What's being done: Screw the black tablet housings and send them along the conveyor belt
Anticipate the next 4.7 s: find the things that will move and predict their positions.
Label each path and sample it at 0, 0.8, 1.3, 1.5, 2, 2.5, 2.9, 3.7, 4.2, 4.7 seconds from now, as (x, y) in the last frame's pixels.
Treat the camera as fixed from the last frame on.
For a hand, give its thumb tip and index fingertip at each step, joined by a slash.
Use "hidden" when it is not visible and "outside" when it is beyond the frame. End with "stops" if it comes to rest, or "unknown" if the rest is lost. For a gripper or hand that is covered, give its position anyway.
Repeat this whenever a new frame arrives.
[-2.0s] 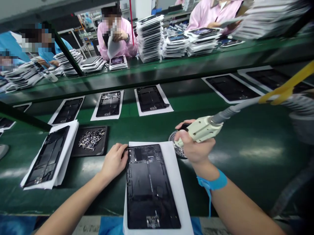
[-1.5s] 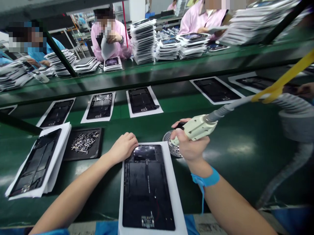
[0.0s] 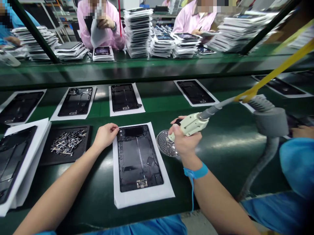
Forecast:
cream electric screwdriver: (192, 124) (125, 114) (132, 114) (135, 115) (189, 116) (189, 115) (196, 120) (156, 162) (178, 152) (176, 145)
black tablet housing on white sheet: (138, 157) (135, 157) (135, 157) (135, 157) (135, 157) (135, 157) (135, 146) (131, 147) (129, 151) (127, 150)
left hand: (118, 129)/(119, 131) (120, 132)/(117, 136) (120, 132)/(118, 134) (122, 130)/(121, 129) (132, 122)/(131, 124) (132, 122)/(132, 124) (131, 118)/(131, 117) (121, 153)/(119, 156) (115, 145)/(114, 142) (112, 143)/(112, 146)
right hand: (173, 124)/(179, 120) (111, 119)/(116, 112) unknown

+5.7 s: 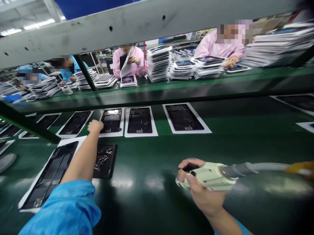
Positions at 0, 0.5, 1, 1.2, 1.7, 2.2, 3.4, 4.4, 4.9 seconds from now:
cream electric screwdriver: (211, 177) (212, 174) (226, 161) (225, 156) (219, 154) (218, 154) (221, 157) (238, 168) (232, 167)
black tablet housing on white sheet: (111, 121) (109, 116) (129, 146) (165, 199) (159, 209) stops
left hand: (102, 122)/(98, 123) (99, 115)/(99, 116) unknown
right hand: (185, 170)/(185, 165) (184, 169)/(186, 164) (198, 159)/(202, 153) (198, 154)/(202, 150) (195, 153)/(198, 150) (194, 154)/(198, 149) (195, 156)/(199, 151) (205, 163)/(213, 158) (203, 162)/(211, 158)

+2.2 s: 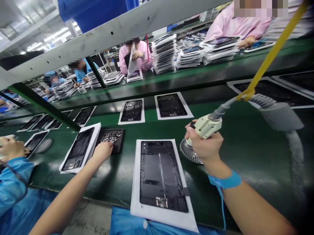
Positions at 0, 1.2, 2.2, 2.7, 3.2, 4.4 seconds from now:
cream electric screwdriver: (207, 126) (209, 128) (221, 134) (218, 135) (220, 133) (201, 123)
left hand: (110, 147)/(111, 150) (141, 143)/(143, 145) (140, 143)/(143, 143) (140, 143)/(143, 143) (140, 144)/(144, 143) (154, 142)/(154, 140)
right hand: (187, 128)/(191, 125) (187, 130)/(191, 125) (196, 135)/(203, 130) (195, 135)/(201, 130) (192, 132)/(198, 128) (178, 124)/(184, 119)

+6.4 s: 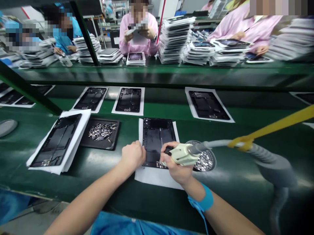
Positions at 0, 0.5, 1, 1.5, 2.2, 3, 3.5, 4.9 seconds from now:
cream electric screwdriver: (184, 154) (223, 154) (227, 151) (232, 147) (236, 143) (238, 143) (237, 143) (246, 147)
black tablet housing on white sheet: (159, 142) (160, 111) (158, 98) stops
black tablet housing on white sheet: (129, 100) (129, 100) (129, 100) (126, 99) (151, 179) stops
left hand: (142, 147)/(138, 148) (138, 110)/(139, 112) (129, 107)/(132, 107) (125, 113)/(127, 116) (126, 166)/(128, 168) (127, 139)/(129, 138) (132, 142)/(134, 143) (132, 141)/(136, 140)
right hand: (162, 153)/(166, 147) (193, 148)/(200, 141) (198, 144)/(200, 139) (200, 140)/(207, 136) (205, 137)/(210, 134) (205, 137)/(211, 135) (204, 138)/(210, 135) (211, 140)/(220, 136)

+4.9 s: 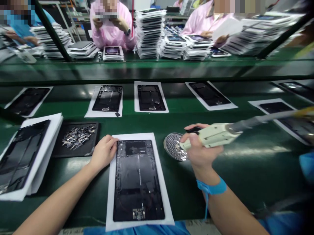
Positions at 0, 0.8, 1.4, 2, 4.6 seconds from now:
cream electric screwdriver: (214, 135) (124, 127) (211, 130) (206, 123) (194, 146)
black tablet housing on white sheet: (137, 179) (137, 179) (137, 176) (138, 152) (53, 99)
black tablet housing on white sheet: (151, 98) (151, 98) (151, 98) (151, 98) (116, 99)
left hand: (115, 143)/(119, 141) (116, 145)/(120, 145) (136, 136)/(135, 138) (136, 121)/(136, 123) (111, 114)/(114, 113)
right hand: (187, 132)/(193, 127) (108, 134)/(113, 128) (186, 127)/(192, 122) (184, 123)/(191, 119) (177, 140)/(181, 134)

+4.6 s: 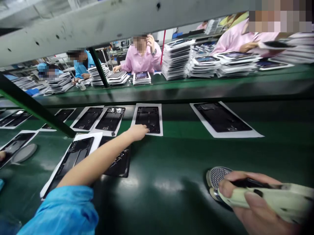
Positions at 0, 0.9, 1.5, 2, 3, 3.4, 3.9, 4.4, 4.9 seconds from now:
cream electric screwdriver: (277, 204) outside (307, 197) outside (311, 196) (292, 190) (294, 190) (287, 186) (198, 164)
black tablet housing on white sheet: (148, 119) (162, 166) (182, 229) stops
right hand: (243, 187)/(245, 177) (257, 187)/(264, 181) (248, 181)/(254, 176) (252, 182)/(261, 180) (248, 181)/(259, 176) (241, 177)/(249, 172) (242, 176)/(254, 172) (242, 175)/(251, 170) (173, 165)/(178, 157)

